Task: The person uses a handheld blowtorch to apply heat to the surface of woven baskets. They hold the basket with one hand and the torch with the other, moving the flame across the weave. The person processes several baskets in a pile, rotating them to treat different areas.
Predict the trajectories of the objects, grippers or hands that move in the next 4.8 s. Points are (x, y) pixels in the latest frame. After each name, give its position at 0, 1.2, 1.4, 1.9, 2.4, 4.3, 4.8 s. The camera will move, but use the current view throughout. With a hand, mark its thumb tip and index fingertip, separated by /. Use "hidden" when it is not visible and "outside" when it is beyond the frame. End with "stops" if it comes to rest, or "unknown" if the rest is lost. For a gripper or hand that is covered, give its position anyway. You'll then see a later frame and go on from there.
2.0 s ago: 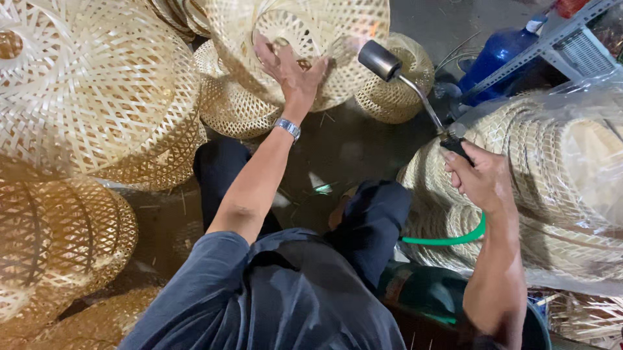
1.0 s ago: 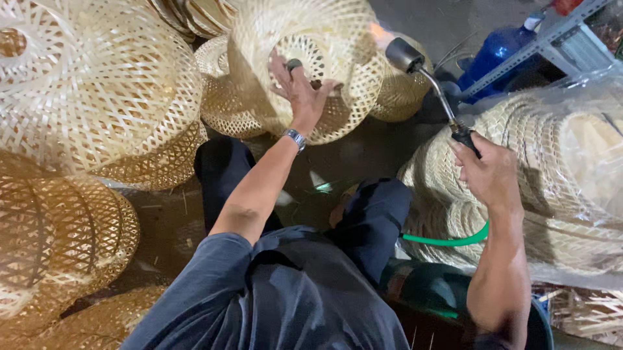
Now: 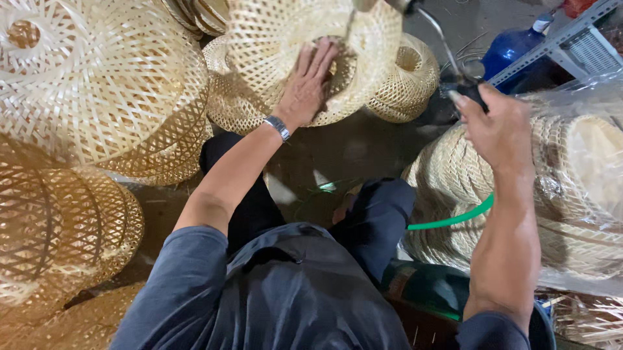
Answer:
gas blowtorch with green hose: (450, 53) (444, 101) (465, 98) (477, 69) (475, 79) hidden (482, 51)
round woven bamboo basket: (311, 51) (325, 44) (332, 42) (313, 77) (306, 44) (239, 58) (236, 46)
left hand: (324, 80)/(330, 65) (327, 80)/(318, 49) (334, 64)/(309, 40) (284, 73)/(304, 72) (266, 35)/(264, 38) (288, 40)/(265, 10) (389, 90)/(394, 66)
right hand: (456, 97)/(463, 107) (467, 148)/(465, 153) (487, 155)/(483, 157) (499, 118)/(492, 129) (491, 135)/(491, 146) (490, 88)/(489, 91) (458, 82)/(456, 85)

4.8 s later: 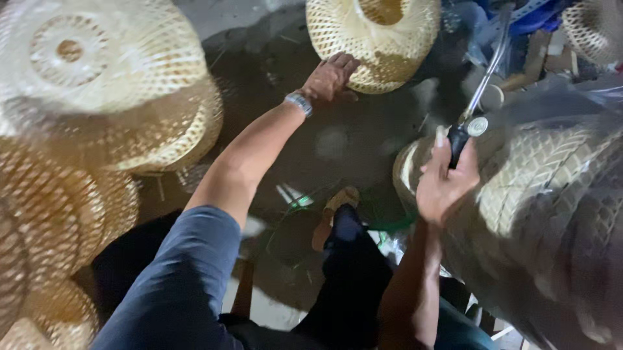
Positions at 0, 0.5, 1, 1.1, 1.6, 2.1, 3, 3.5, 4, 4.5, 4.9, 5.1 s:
gas blowtorch with green hose: (487, 80) (497, 76) (462, 96) (469, 103) (406, 227) (414, 330) (407, 336) outside (412, 344) (415, 339) (394, 315) (397, 324)
round woven bamboo basket: (374, 29) (373, 20) (339, 33) (337, 17) (267, 22) (252, 59) (259, 108) (280, 117) (273, 138) (284, 138) (268, 131) (272, 127)
left hand: (355, 98)/(358, 60) (371, 74)/(387, 15) (340, 95)/(345, 70) (337, 80)/(346, 64) outside (236, 16)/(246, 41) (236, 91)/(243, 103) (234, 100)/(258, 101) (224, 118)/(282, 120) (232, 112)/(277, 115) (234, 113)/(287, 118) (238, 110)/(268, 110)
right hand: (443, 138)/(441, 137) (455, 152)/(467, 140) (442, 152)/(450, 147) (445, 163)/(451, 160) (410, 298)/(421, 274) outside outside outside outside outside outside outside

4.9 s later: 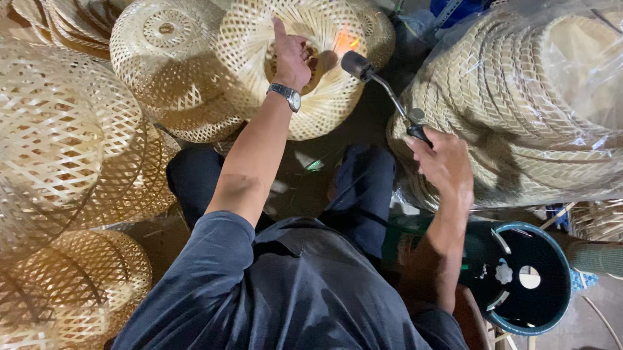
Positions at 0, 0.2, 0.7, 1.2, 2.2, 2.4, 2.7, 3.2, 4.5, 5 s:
gas blowtorch with green hose: (395, 99) (397, 98) (394, 95) (405, 91) (414, 88) (407, 96) (404, 95) (394, 94) (422, 39) (441, 26)
round woven bamboo basket: (290, 64) (292, 63) (299, 69) (303, 65) (297, 66) (296, 58) (297, 49) (295, 62) (290, 38) (272, 16)
left hand: (274, 21)/(304, 39) (276, 22)/(290, 39) (276, 29)/(302, 39) (281, 33)/(304, 45) (287, 40)/(294, 52) (284, 38)/(294, 38) (282, 34)/(289, 44) (289, 35)/(296, 41) (321, 88)/(321, 48) (287, 80)/(304, 44)
right hand: (409, 141)/(413, 139) (408, 139)/(414, 141) (406, 138)/(413, 138) (410, 132)/(418, 139) (416, 127)/(421, 132) (417, 137)/(417, 133) (413, 142)/(414, 144) (405, 138)/(413, 134) (438, 89)/(442, 99) (464, 81)/(467, 95)

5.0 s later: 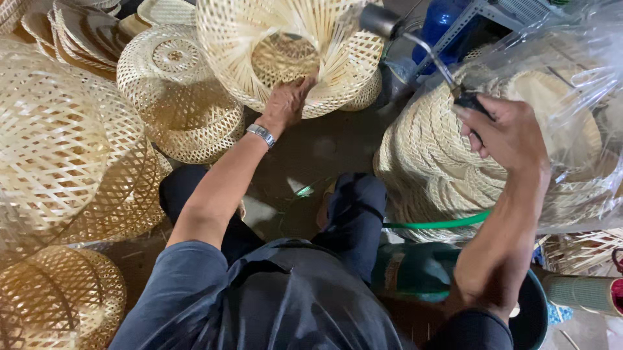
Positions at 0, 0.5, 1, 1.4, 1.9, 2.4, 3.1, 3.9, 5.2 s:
gas blowtorch with green hose: (440, 64) (409, 66) (391, 65) (374, 71) (415, 69) (358, 107) (382, 70) (429, 90) (456, 35)
round woven bamboo basket: (289, 44) (304, 47) (313, 48) (317, 44) (301, 121) (306, 91) (292, 83) (287, 45) (287, 55)
left hand: (296, 100)/(315, 71) (301, 87)/(324, 68) (310, 90)/(319, 79) (311, 87)/(313, 79) (303, 148)/(297, 150) (292, 124)/(286, 124) (278, 125)/(280, 118) (294, 82)/(287, 75) (228, 48)/(251, 45)
right hand: (458, 111)/(460, 123) (437, 114)/(443, 107) (403, 100)/(421, 99) (401, 111)/(417, 104) (437, 119)/(439, 111) (381, 136)/(392, 129) (404, 109)/(410, 104) (453, 137)/(453, 133) (489, 90)/(484, 99)

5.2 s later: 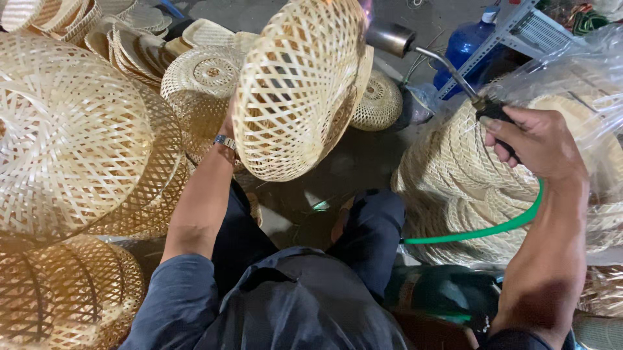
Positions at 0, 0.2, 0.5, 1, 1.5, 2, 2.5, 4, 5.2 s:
gas blowtorch with green hose: (458, 74) (461, 70) (451, 82) (451, 88) (415, 102) (403, 95) (416, 123) (416, 117) (454, 102)
round woven bamboo basket: (302, 86) (294, 91) (284, 91) (259, 84) (255, 79) (267, 82) (252, 80) (249, 78) (231, 76)
left hand: (249, 78)/(270, 76) (247, 86)/(269, 83) (246, 90)/(266, 86) (234, 94)/(251, 87) (241, 95)/(258, 89) (242, 97)/(258, 91) (235, 92)/(251, 84) (209, 99)/(234, 81) (211, 93)/(238, 82)
right hand: (490, 123)/(485, 131) (493, 118)/(490, 127) (487, 127)/(482, 134) (484, 131)/(481, 140) (456, 143)/(449, 142) (446, 134)/(439, 130) (454, 156)/(445, 150) (457, 154)/(459, 160) (490, 140)/(481, 141)

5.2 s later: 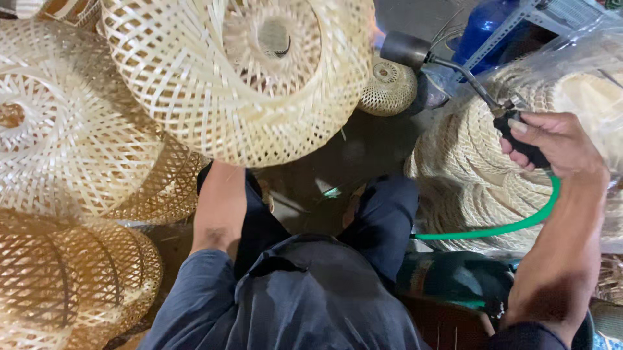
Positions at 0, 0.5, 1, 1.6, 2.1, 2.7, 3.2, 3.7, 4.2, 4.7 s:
gas blowtorch with green hose: (477, 85) (510, 58) (509, 29) (455, 80) (451, 128) (467, 122) (503, 131) (517, 121) (487, 125) (452, 137)
round woven bamboo basket: (238, 58) (288, 76) (319, 85) (311, 81) (297, 65) (267, 64) (305, 96) (332, 122) (320, 92) (310, 95)
left hand: (218, 77)/(246, 65) (232, 78)/(260, 71) (259, 72)/(283, 69) (266, 58)/(282, 56) (238, 53)/(259, 40) (236, 58)/(265, 50) (245, 72)/(275, 72) (312, 110)/(304, 112) (321, 73)/(314, 84) (298, 66)/(300, 67)
right hand: (515, 127)/(505, 128) (550, 103)/(537, 108) (555, 76)/(546, 87) (515, 115)/(513, 127) (499, 163)/(490, 163) (505, 161)/(494, 159) (545, 169)/(533, 172) (565, 157)/(550, 164) (527, 161)/(520, 164) (488, 175)/(486, 170)

